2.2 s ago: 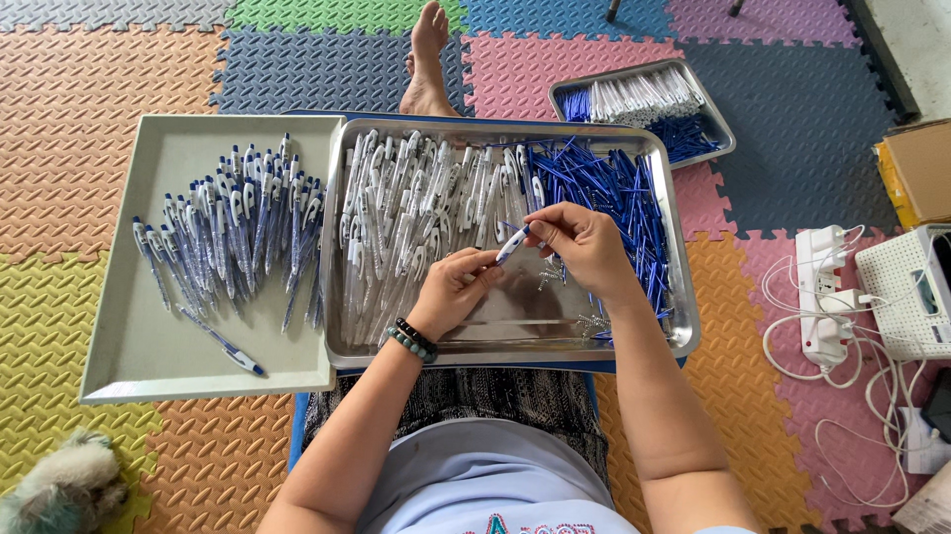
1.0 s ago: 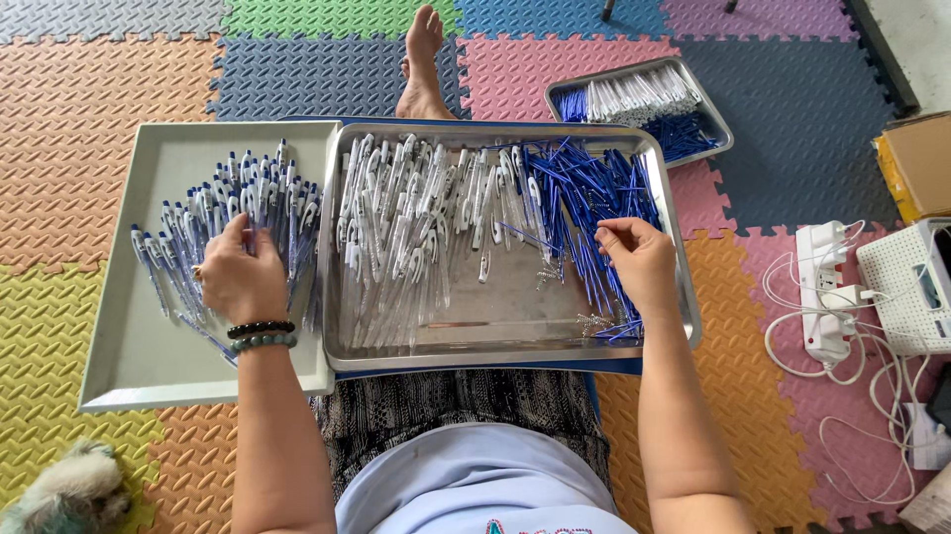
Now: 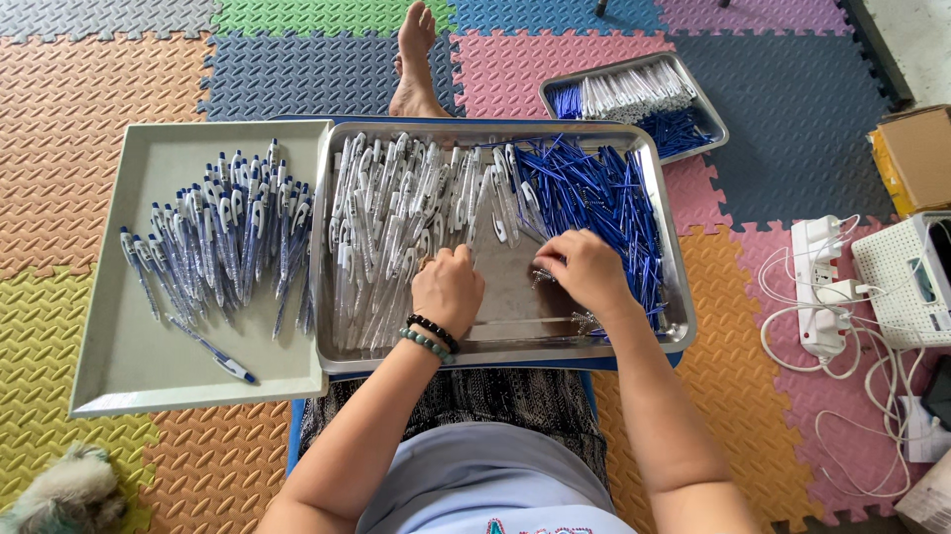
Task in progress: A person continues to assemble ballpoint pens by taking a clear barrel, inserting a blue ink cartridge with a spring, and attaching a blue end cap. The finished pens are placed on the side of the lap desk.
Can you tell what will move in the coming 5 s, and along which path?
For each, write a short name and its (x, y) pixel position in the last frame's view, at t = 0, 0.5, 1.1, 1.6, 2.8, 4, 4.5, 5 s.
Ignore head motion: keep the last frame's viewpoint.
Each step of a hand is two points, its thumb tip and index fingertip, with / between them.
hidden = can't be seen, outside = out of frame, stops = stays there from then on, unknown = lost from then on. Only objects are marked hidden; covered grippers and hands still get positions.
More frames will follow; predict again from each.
clear pen barrel with white clip: (470, 246) (470, 236) (498, 262) (485, 255) (499, 267) stops
blue ink cartridge: hidden hidden hidden hidden (530, 213) (496, 279) hidden hidden
blue end cap: hidden hidden hidden hidden hidden (554, 205) (528, 214) (527, 216)
small metal spring: hidden (552, 259) (513, 240) hidden hidden hidden hidden hidden
left hand: (474, 277)/(462, 270) (458, 227)/(454, 218) (507, 261)/(509, 245) (493, 253)/(494, 223) (511, 273)/(509, 249) stops
right hand: (541, 264)/(542, 259) (553, 247)/(552, 244) (514, 238)/(521, 228) (549, 214)/(550, 213) (543, 192)/(547, 188) (550, 221)/(553, 199) (522, 223)/(534, 194) (522, 222)/(527, 200)

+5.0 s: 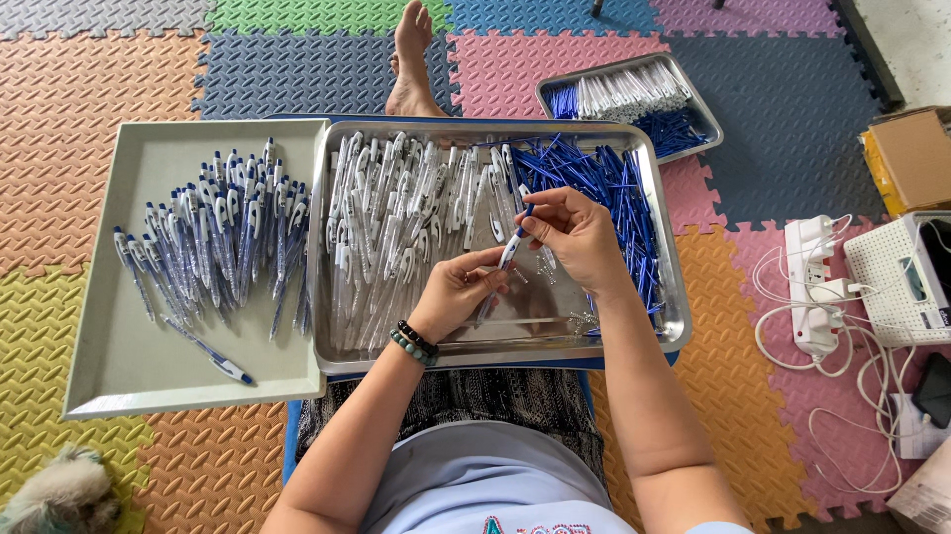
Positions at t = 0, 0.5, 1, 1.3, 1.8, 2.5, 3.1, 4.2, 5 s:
clear pen barrel with white clip: (499, 267) (499, 267) (497, 264) (497, 264) (495, 257) (457, 238) (226, 224) hidden hidden
clear pen barrel with white clip: hidden hidden hidden hidden (537, 219) (537, 219) (537, 219) (505, 238) (503, 259)
blue end cap: (526, 215) (523, 222) (515, 231) (515, 232) (514, 224) (470, 203) hidden hidden hidden
left hand: (507, 276)/(507, 250) (506, 272)/(507, 248) (502, 269)/(505, 246) (503, 271)/(504, 248) (501, 267)/(499, 240) (458, 254)/(456, 220) (238, 246)/(226, 217) (502, 248)/(499, 225) (512, 264)/(513, 244)
right hand: (521, 221)/(526, 199) (517, 229)/(522, 212) (517, 226)/(514, 224) (515, 229)/(514, 227) (551, 210)/(549, 206) (534, 275)/(537, 259) (550, 260)/(554, 260) (522, 266)/(528, 262) (528, 225)/(535, 214)

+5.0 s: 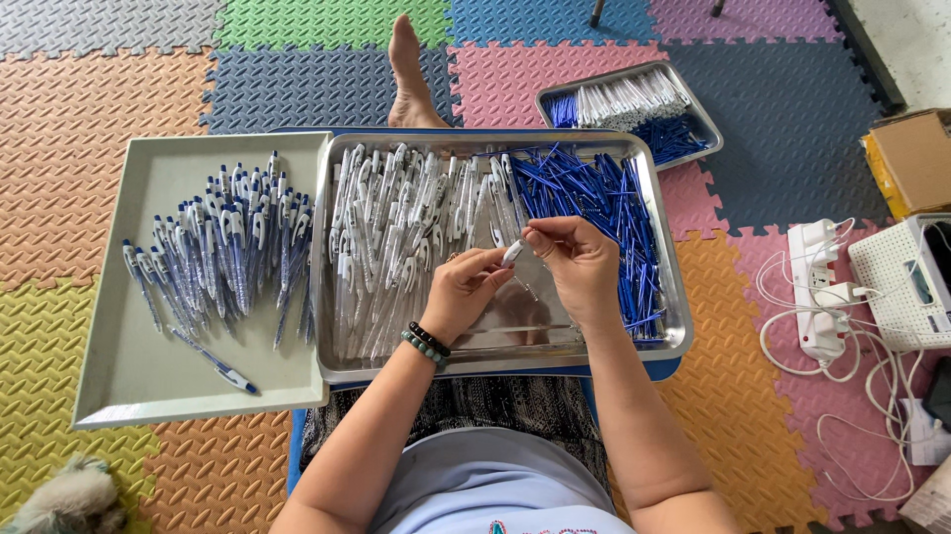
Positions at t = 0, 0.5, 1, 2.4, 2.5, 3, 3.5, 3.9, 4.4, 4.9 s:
blue ink cartridge: hidden hidden hidden (558, 210) (557, 209) (517, 251) (500, 278) hidden hidden hidden
blue end cap: hidden hidden hidden hidden hidden hidden hidden hidden (558, 222) (536, 228)
right hand: (526, 232)/(533, 221) (525, 238)/(520, 230) (588, 229)/(593, 229) (571, 200)/(600, 165) (564, 204)/(590, 171) (531, 230)/(537, 220) (591, 205)/(591, 208) (588, 253)/(590, 255) (559, 224)/(567, 199) (542, 219)/(553, 199)

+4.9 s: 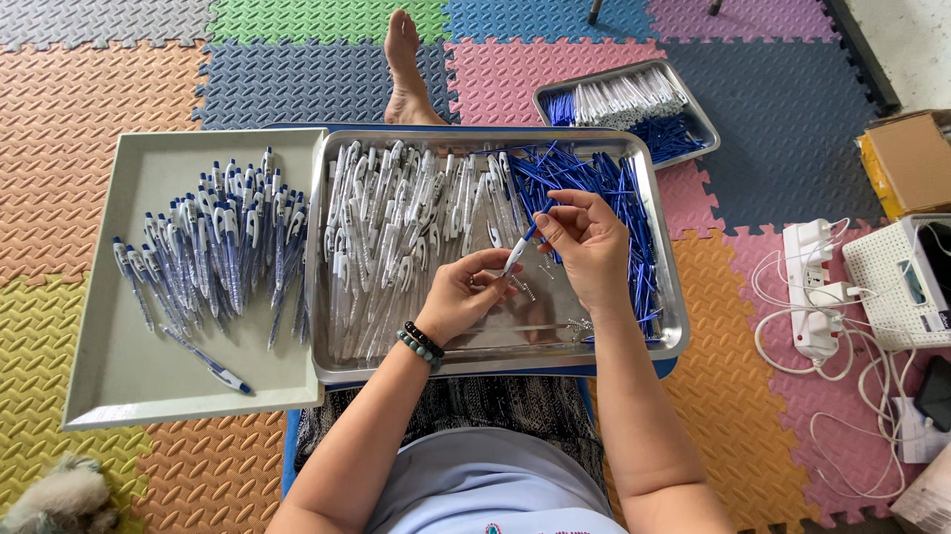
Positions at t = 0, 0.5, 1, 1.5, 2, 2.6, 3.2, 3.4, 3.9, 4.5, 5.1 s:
clear pen barrel with white clip: (505, 268) (505, 268) (504, 267) (504, 267) (504, 267) (505, 267) (372, 227) (250, 217) hidden hidden hidden
clear pen barrel with white clip: hidden hidden hidden hidden hidden hidden hidden (513, 202) (512, 196) (497, 244) (500, 254)
left hand: (506, 283)/(513, 255) (507, 283)/(513, 254) (505, 282)/(512, 254) (505, 281)/(512, 252) (504, 285)/(510, 258) (505, 285)/(511, 258) (389, 233)/(375, 194) (262, 229)/(248, 201) (320, 213)/(308, 190) (495, 247)/(485, 220) (505, 274)/(501, 243)
right hand: (540, 218)/(551, 197) (527, 225)/(536, 204) (524, 227)/(525, 206) (525, 222)/(526, 222) (518, 227)/(522, 232) (516, 227)/(523, 231) (548, 255)/(549, 254) (546, 273)/(546, 266) (520, 215)/(525, 211) (514, 268)/(511, 265) (534, 219)/(541, 211)

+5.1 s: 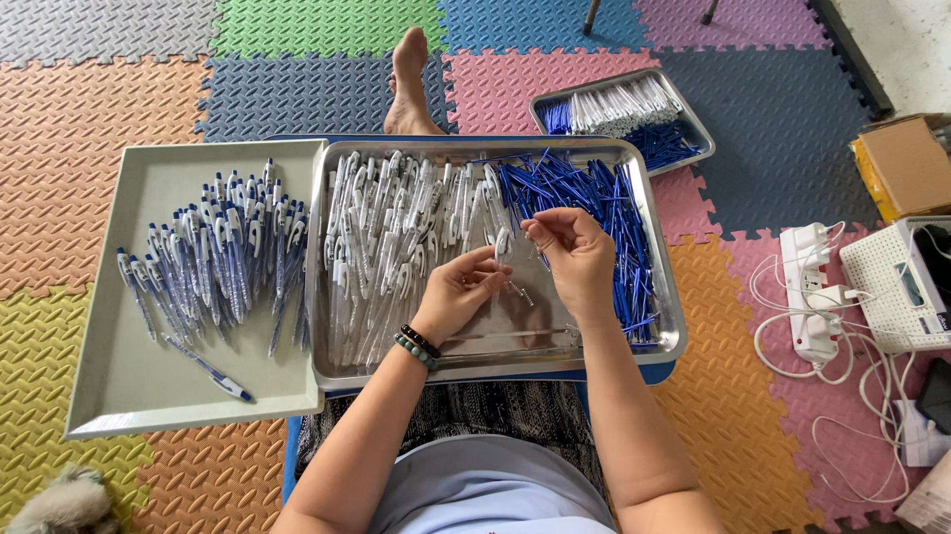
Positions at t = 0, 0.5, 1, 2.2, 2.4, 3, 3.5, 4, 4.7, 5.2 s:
blue ink cartridge: hidden hidden hidden (529, 223) (520, 234) (495, 273) hidden hidden hidden hidden
blue end cap: hidden hidden hidden hidden hidden hidden hidden (547, 206) (526, 221) (520, 227)
right hand: (529, 225)/(536, 216) (516, 229)/(523, 222) (572, 209)/(574, 210) (536, 214)/(544, 206) (527, 220)/(535, 212) (563, 227)/(563, 228) (561, 252)/(563, 252) (546, 205)/(555, 190) (524, 221)/(527, 206) (518, 225)/(524, 214)

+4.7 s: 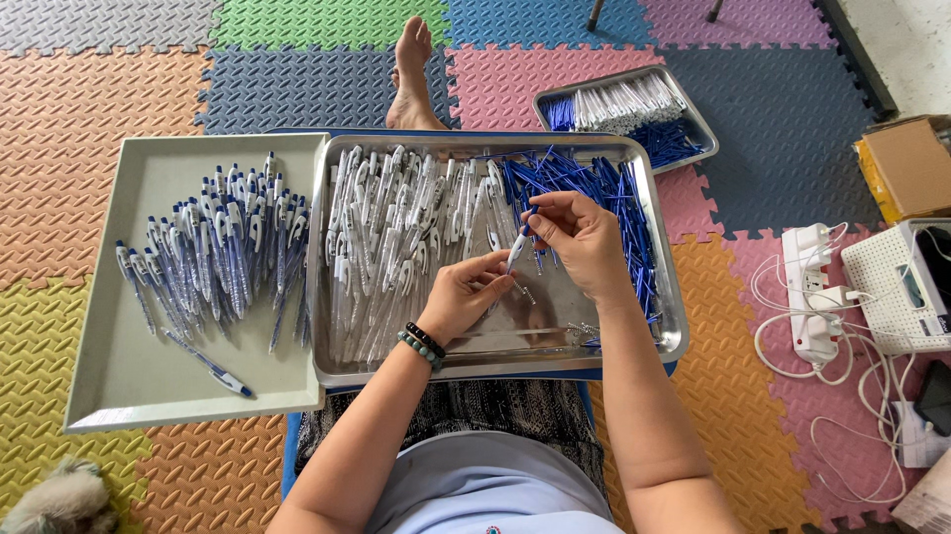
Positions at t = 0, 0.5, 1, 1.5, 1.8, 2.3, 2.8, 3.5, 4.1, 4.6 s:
clear pen barrel with white clip: (507, 266) (505, 264) (504, 264) (506, 264) (507, 265) (510, 270) (511, 269) (512, 270) (346, 228) (244, 233)
left hand: (510, 279)/(509, 251) (509, 278)/(509, 249) (508, 276)/(511, 256) (508, 276)/(511, 255) (509, 280)/(512, 260) (513, 286)/(516, 263) (513, 285)/(516, 263) (513, 286)/(516, 264) (365, 225)/(351, 197) (259, 229)/(240, 214)
right hand: (529, 218)/(532, 203) (523, 222)/(529, 210) (520, 220)/(523, 219) (521, 223)/(522, 223) (523, 227)/(522, 225) (526, 233)/(528, 234) (527, 231)/(532, 235) (527, 231)/(525, 231) (558, 236)/(562, 233) (521, 276)/(522, 272)

